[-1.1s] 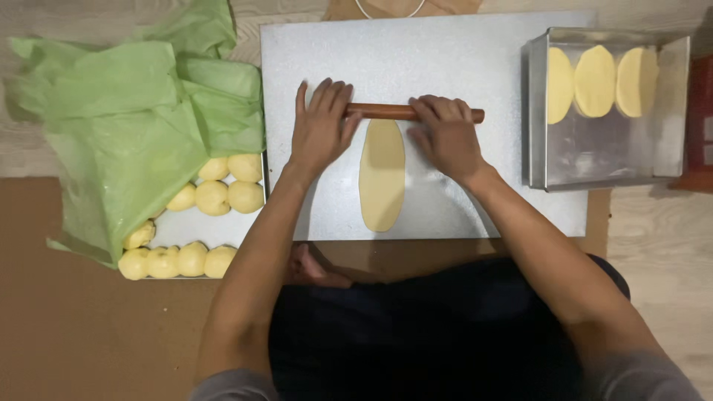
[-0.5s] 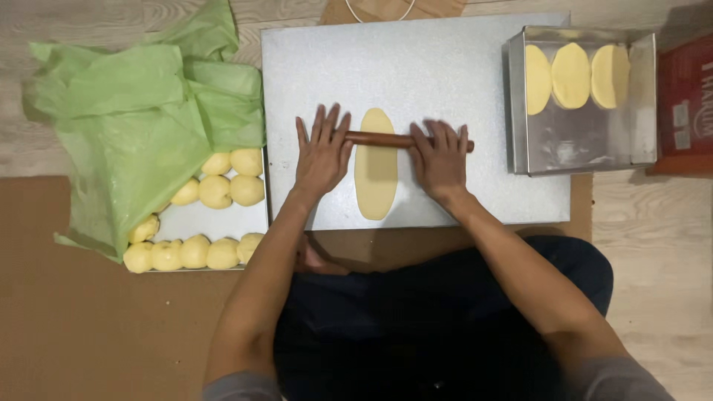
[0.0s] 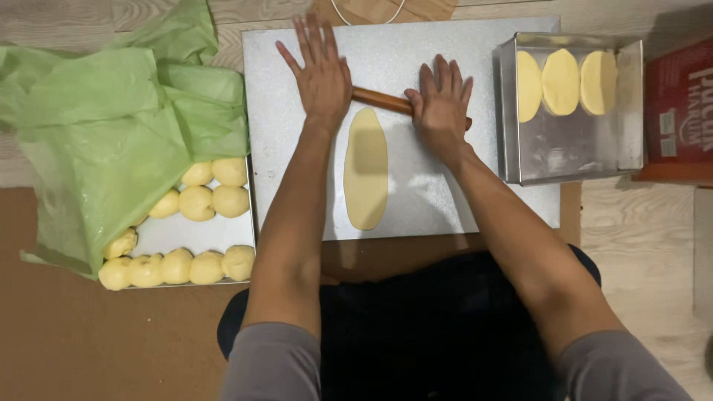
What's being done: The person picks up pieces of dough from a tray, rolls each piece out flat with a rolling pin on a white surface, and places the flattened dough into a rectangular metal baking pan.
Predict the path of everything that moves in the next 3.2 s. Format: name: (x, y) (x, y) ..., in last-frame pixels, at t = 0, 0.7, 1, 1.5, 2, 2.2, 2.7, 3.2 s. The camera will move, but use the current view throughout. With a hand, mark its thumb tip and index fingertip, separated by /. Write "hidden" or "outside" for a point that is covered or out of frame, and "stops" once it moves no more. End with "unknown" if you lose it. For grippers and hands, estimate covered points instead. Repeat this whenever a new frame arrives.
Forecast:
wooden rolling pin: (396, 104) (629, 269) outside outside hidden hidden hidden hidden
long flattened dough piece: (365, 168) (365, 168) (365, 168) (365, 168) (365, 168) (365, 168) (368, 177) (366, 185)
rectangular metal baking pan with dough ovals: (570, 108) (570, 108) (589, 108) (539, 146) (525, 177) stops
left hand: (344, 59)/(326, 22) (409, 184)/(415, 164) (527, 198)/(549, 172) (443, 204)/(446, 200) (326, 152)/(325, 142) (342, 137)/(336, 123) (360, 141)/(354, 124) (358, 141)/(354, 133)
right hand: (406, 94)/(422, 68) (617, 318)/(636, 298) (689, 391)/(699, 382) outside (627, 245)/(625, 244) (426, 194)/(415, 179) (374, 137)/(379, 122) (377, 143)/(379, 144)

